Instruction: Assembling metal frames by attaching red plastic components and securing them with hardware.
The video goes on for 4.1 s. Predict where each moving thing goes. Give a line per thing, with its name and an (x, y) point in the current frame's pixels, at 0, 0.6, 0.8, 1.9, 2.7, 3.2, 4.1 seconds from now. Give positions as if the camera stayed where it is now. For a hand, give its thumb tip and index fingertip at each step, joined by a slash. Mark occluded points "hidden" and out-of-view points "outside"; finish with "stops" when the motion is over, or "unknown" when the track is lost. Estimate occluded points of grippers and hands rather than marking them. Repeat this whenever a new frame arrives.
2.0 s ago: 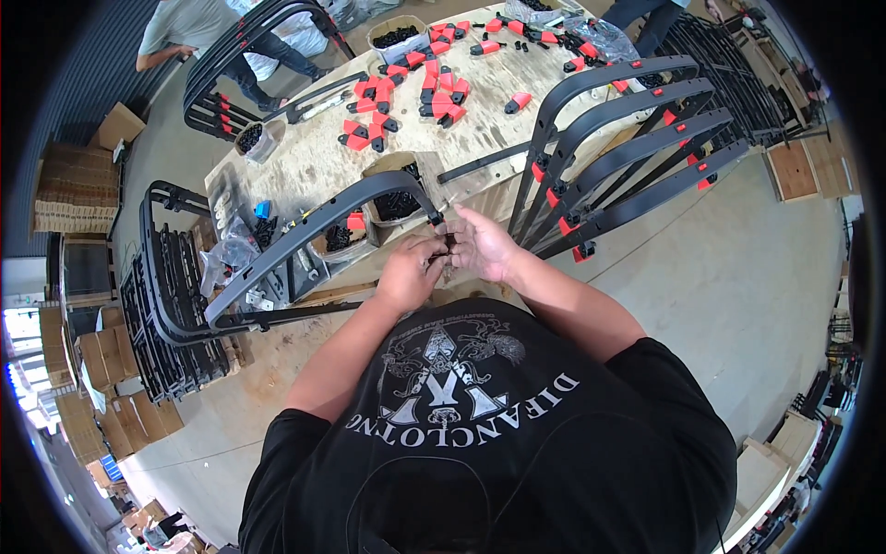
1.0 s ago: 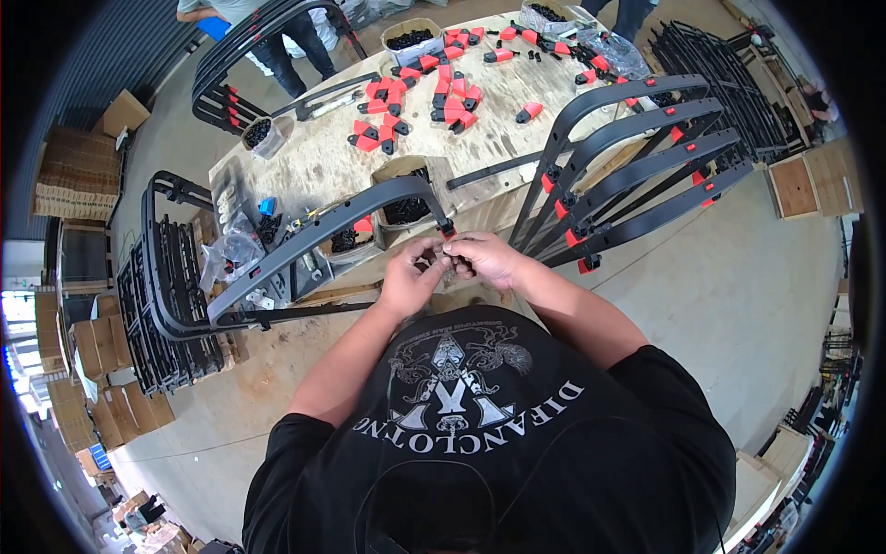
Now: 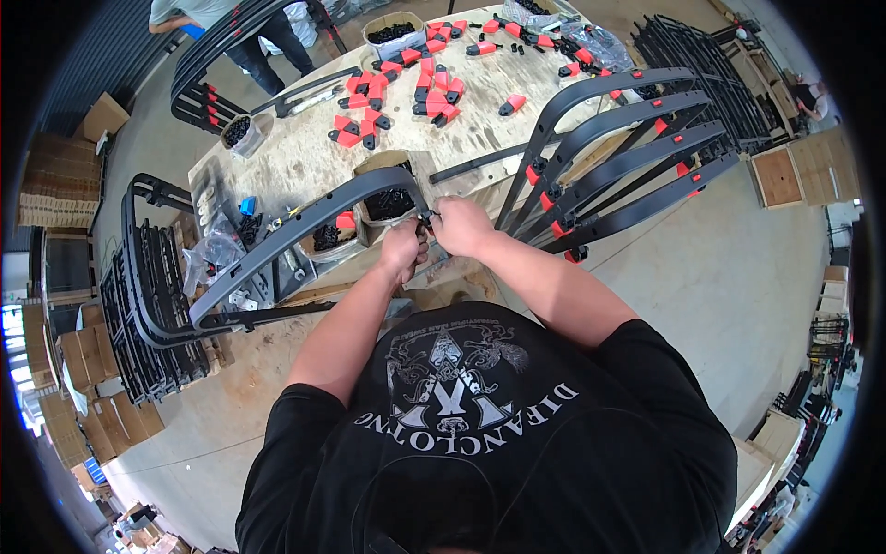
left hand: (416, 219)/(421, 230) (422, 225)/(423, 228) (415, 221)/(415, 224) (416, 220)/(411, 219) (340, 227)/(341, 216) (338, 230)/(337, 221) (341, 210)/(342, 216)
right hand: (436, 218)/(443, 217) (436, 218)/(445, 216) (436, 219)/(445, 216) (434, 217)/(441, 214) (471, 322)/(475, 322) (473, 325)/(473, 321) (440, 253)/(445, 266)

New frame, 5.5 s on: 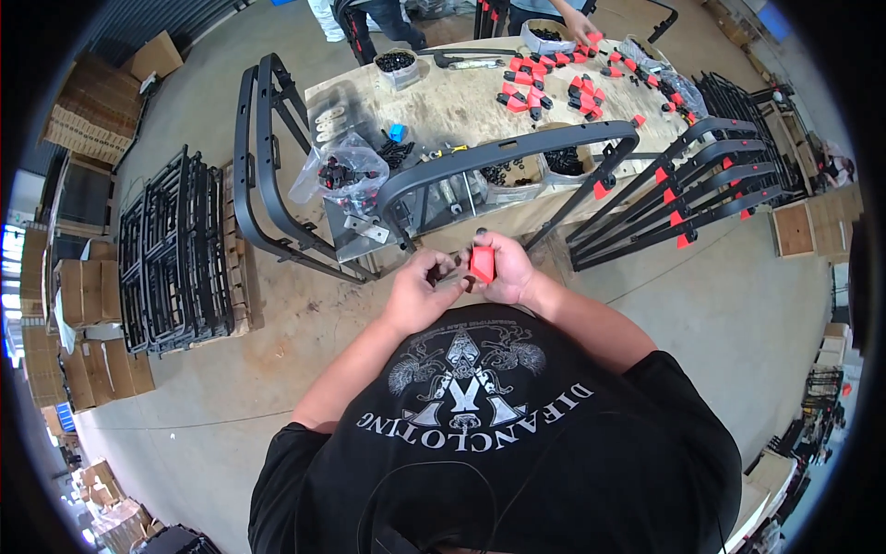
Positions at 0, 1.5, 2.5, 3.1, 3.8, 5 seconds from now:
red and black plastic connector: (482, 262) (443, 253) (415, 261) (415, 266) (413, 263) hidden
small black fasteners: (436, 274) (404, 271) (392, 253) (394, 252) hidden hidden
left hand: (459, 284)/(449, 270) (414, 277)/(405, 270) (384, 252)/(389, 251) (394, 249)/(400, 252) (411, 268)/(405, 246) (425, 271)/(421, 256)
right hand: (478, 235)/(464, 252) (435, 232)/(421, 252) (411, 273)/(413, 261) (412, 270)/(412, 264) (416, 270)/(410, 263) (432, 257)/(431, 262)

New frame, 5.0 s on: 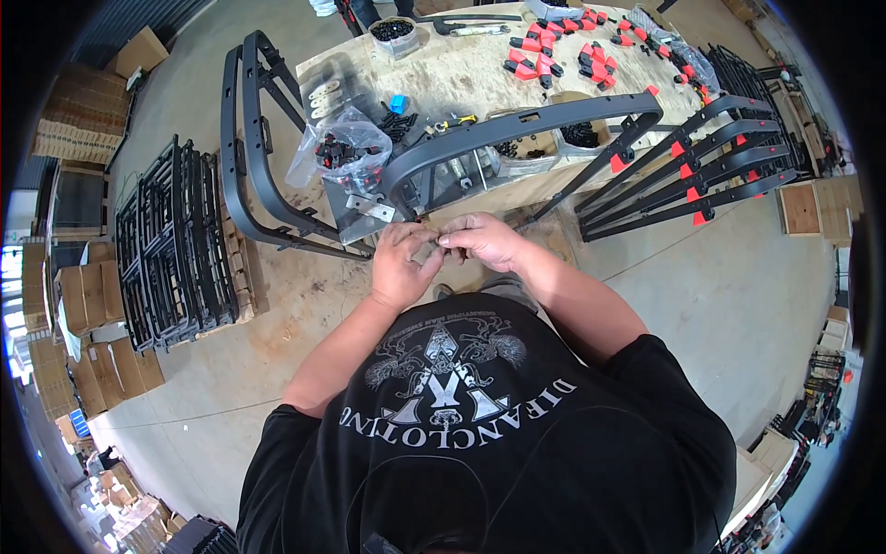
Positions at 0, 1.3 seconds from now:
left hand: (437, 252)/(432, 237) (413, 230)/(403, 236)
right hand: (444, 237)/(443, 242) (423, 217)/(426, 227)

